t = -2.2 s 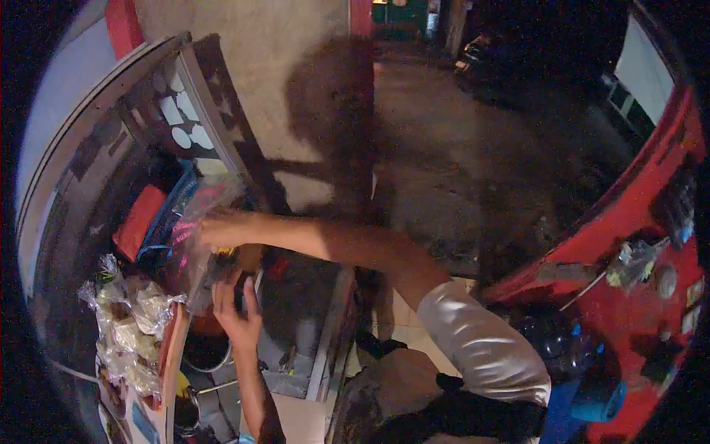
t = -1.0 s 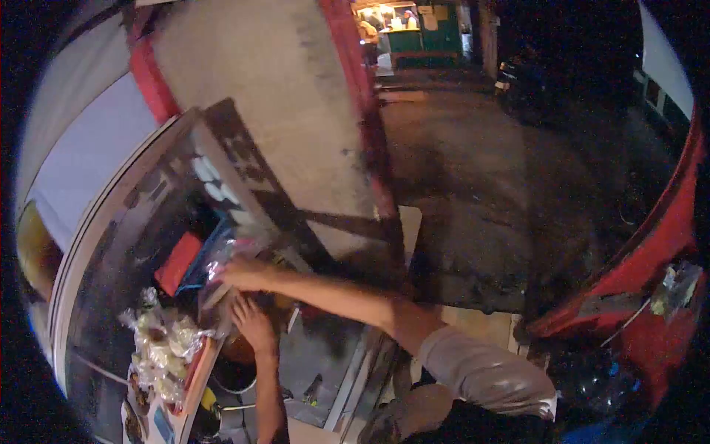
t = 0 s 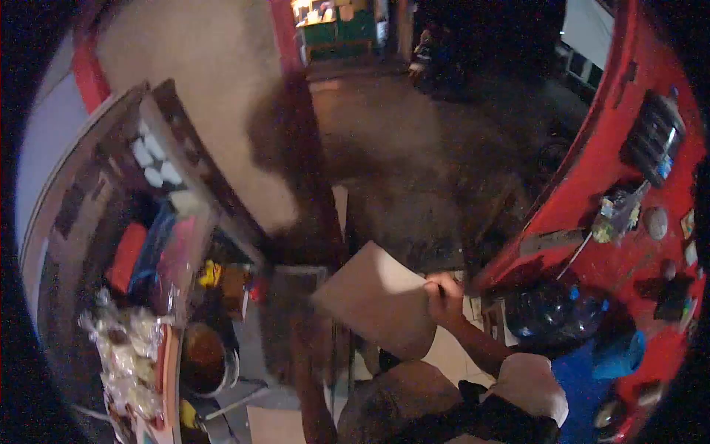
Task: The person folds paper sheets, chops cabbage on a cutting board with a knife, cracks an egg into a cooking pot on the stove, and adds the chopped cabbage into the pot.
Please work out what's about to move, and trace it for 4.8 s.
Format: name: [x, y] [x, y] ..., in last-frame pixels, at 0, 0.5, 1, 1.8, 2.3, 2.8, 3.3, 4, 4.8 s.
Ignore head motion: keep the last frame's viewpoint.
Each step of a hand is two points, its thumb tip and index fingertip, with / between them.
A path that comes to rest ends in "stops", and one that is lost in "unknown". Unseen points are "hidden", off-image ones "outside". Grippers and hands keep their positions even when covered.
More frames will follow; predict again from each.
brown paper sheet: [379, 300] [368, 337] [326, 337] [300, 351] [304, 420] [296, 369] [289, 369] [290, 370] [301, 363]
left hand: [337, 332]/[329, 325] [332, 383]/[334, 383] [306, 386]/[312, 388] [296, 376]/[298, 376] outside [296, 389]/[284, 381] [282, 386]/[276, 377] [281, 346]/[265, 336] [281, 333]/[261, 328]
right hand: [431, 283]/[429, 285] [398, 296]/[397, 293] [345, 276]/[347, 266] [314, 390]/[303, 379] [289, 370]/[279, 365] [289, 361]/[272, 351] [287, 362]/[270, 351] [297, 363]/[284, 350] [330, 343]/[324, 333]

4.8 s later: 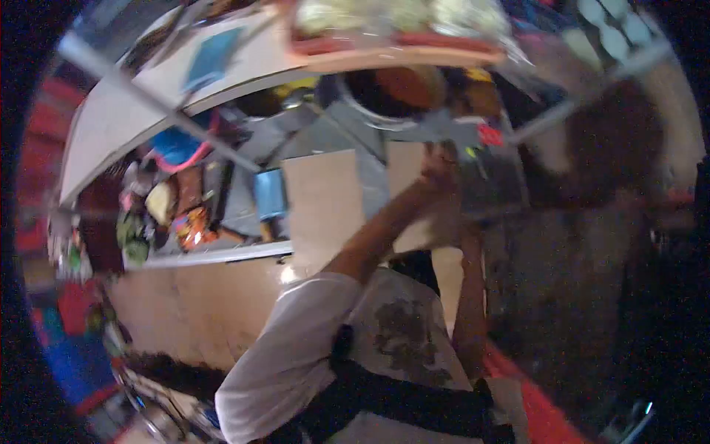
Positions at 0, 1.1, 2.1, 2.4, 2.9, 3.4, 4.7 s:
knife with light wooden handle: [266, 229] [253, 214] [524, 259] [551, 254] [479, 262] [482, 277] [462, 277]
knife with dark brown handle: [235, 236] [235, 236] [235, 236] [235, 236] [235, 236] [228, 227] [239, 205]
left hand: [459, 174]/[459, 148] [322, 301]/[322, 298] [432, 265]/[430, 259] [444, 279]/[440, 274] [417, 274]/[417, 262] [229, 244]/[233, 234] [465, 198]/[466, 179]
right hand: [466, 236]/[474, 226] [252, 244]/[253, 233] [525, 279]/[520, 285] [557, 283]/[546, 290] [476, 291]/[476, 283] [482, 283]/[477, 281] [469, 304]/[473, 296]

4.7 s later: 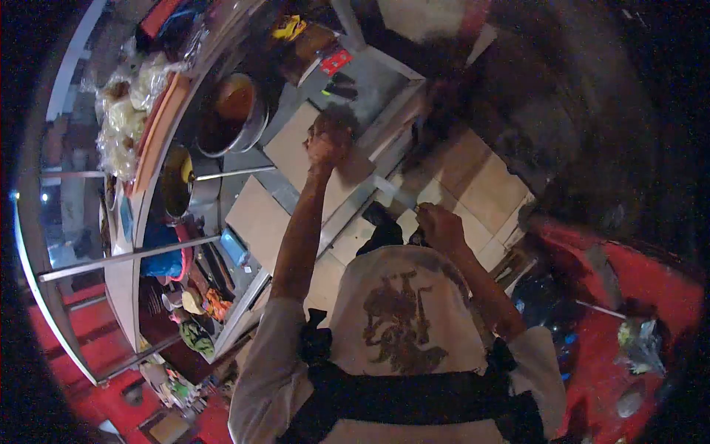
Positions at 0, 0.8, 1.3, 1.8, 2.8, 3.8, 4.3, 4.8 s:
brown paper sheet: [314, 153] [310, 156] [307, 155] [314, 155] [312, 173] [313, 168] [318, 170] [296, 153]
knife with light wooden handle: [402, 198] [364, 187] [379, 187] [359, 170] [358, 159] [335, 101] [344, 107] [344, 107]
left hand: [346, 131]/[335, 116] [337, 154]/[317, 138] [328, 149]/[313, 133] [330, 159]/[321, 142] [322, 153]/[306, 139] [329, 158]/[312, 140] [319, 166]/[308, 147] [266, 207]/[286, 199]
right hand: [421, 219]/[423, 208] [375, 202]/[383, 198] [383, 192]/[390, 190] [373, 187]/[379, 184] [360, 169]/[364, 165] [346, 116]/[347, 111] [336, 184]/[338, 182] [290, 222]/[286, 210]

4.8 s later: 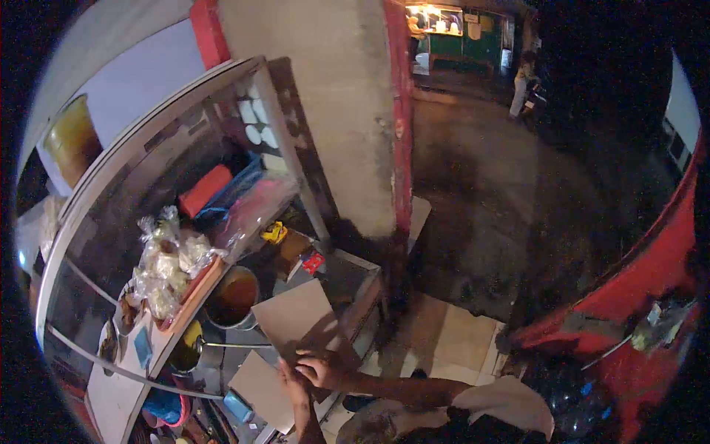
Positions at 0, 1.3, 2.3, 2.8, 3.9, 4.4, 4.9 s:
brown paper sheet: [302, 324] hidden [280, 342] [295, 353] [284, 348] [283, 339] [292, 337]
left hand: [282, 360]/[296, 356] [290, 348]/[285, 338] [304, 354]/[304, 344] [310, 379]/[309, 381] [300, 367]/[301, 360] [301, 355]/[305, 351] [313, 366]/[314, 364]
right hand: [302, 369]/[298, 360] [300, 345]/[297, 337] [309, 338]/[306, 342] [323, 340]/[319, 324] [311, 364]/[308, 360] [304, 359]/[305, 359] [314, 369]/[307, 361]

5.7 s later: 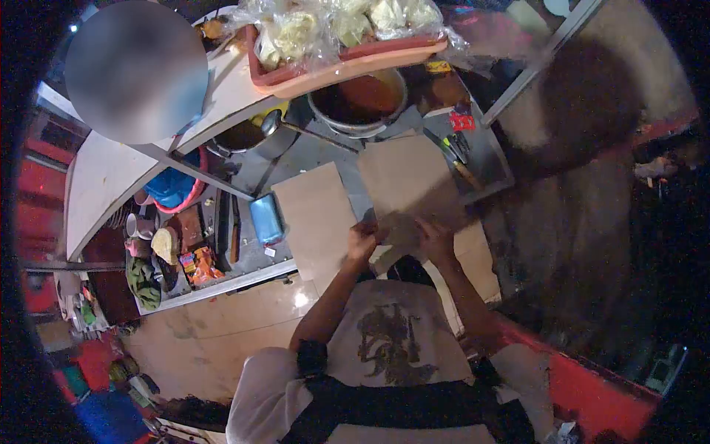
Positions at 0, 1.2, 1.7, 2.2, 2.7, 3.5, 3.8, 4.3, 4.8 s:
brown paper sheet: [408, 189] [334, 246] [294, 237] [309, 217] [321, 222] [285, 282] [275, 264] [295, 230] [308, 208]
small green and metal stapler: [456, 147] [456, 147] [456, 147] [456, 147] [456, 147] [467, 123] [407, 210] [328, 268] [353, 260]
left hand: [385, 227]/[382, 228] [344, 285]/[364, 275] [343, 265]/[333, 252] [346, 260]/[342, 252] [368, 270]/[363, 271] [346, 297]/[344, 294] [333, 279]/[330, 274] [316, 272]/[307, 257] [314, 258]/[301, 240]
right hand: [422, 226]/[424, 214] [378, 305]/[379, 299] [366, 272]/[365, 268] [349, 274]/[346, 269] [391, 249]/[390, 239] [464, 126]/[469, 124] [414, 212]/[403, 207] [318, 267]/[325, 271] [351, 252]/[349, 247]

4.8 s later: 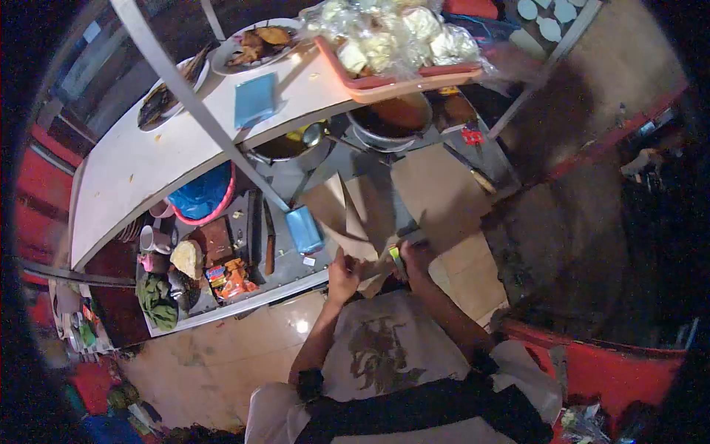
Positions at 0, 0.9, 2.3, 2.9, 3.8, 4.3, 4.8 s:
small green and metal stapler: [396, 259] [385, 302] [206, 384] [166, 331] [231, 388] [333, 378] [355, 367]
wooden drawer: hidden hidden [291, 341] [242, 340] [310, 316] [338, 337] [323, 306]
left hand: [362, 258]/[348, 243] [379, 327]/[374, 338] [206, 384]/[209, 381] [174, 341]/[168, 337] [230, 389]/[238, 389] [335, 387]/[330, 375] [350, 368]/[350, 366]
right hand: [395, 251]/[391, 247] [379, 287]/[376, 292] [302, 364]/[309, 359] [160, 317]/[156, 313] [332, 347]/[326, 330] [375, 382]/[366, 378] [360, 359]/[359, 357]

